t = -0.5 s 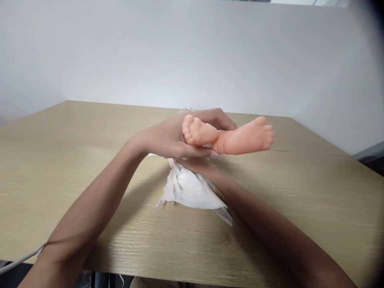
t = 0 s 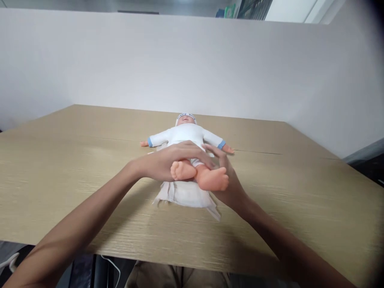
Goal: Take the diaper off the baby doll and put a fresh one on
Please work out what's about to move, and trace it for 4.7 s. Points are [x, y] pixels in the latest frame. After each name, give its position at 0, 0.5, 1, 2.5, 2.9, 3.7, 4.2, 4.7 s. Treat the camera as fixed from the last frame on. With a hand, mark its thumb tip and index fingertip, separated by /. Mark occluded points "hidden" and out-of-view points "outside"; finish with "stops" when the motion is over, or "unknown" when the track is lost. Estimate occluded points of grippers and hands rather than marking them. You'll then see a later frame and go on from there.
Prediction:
white diaper with orange print: [186, 188] [185, 183] [186, 184] [186, 151] [183, 152] [185, 153] [186, 157] [185, 157]
left hand: [199, 176]/[215, 172] [146, 192]/[170, 186] [161, 191]/[176, 187] [173, 131]/[174, 138] [167, 140]/[169, 137] [167, 131]/[163, 133] [204, 147]/[202, 143] [205, 154]/[202, 143]
right hand: [199, 171]/[199, 147] [215, 180]/[200, 181] [203, 198]/[196, 183] [199, 135]/[199, 129] [186, 149]/[183, 133] [206, 144]/[205, 139] [211, 154]/[213, 155] [210, 153]/[217, 161]

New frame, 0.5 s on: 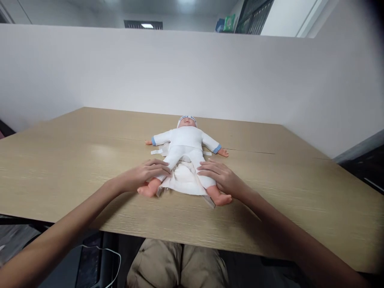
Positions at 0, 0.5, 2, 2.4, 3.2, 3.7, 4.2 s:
white diaper with orange print: [185, 176] [186, 176] [186, 149] [183, 150] [186, 151] [186, 155] [185, 155]
left hand: [150, 182]/[171, 177] [164, 181]/[177, 178] [175, 131]/[176, 137] [169, 138]/[171, 137] [170, 131]/[166, 133] [202, 145]/[200, 142] [203, 151]/[201, 142]
right hand: [211, 173]/[198, 175] [200, 188]/[194, 176] [198, 135]/[198, 130] [186, 147]/[183, 133] [204, 142]/[204, 139] [209, 153]/[211, 154] [208, 151]/[215, 159]

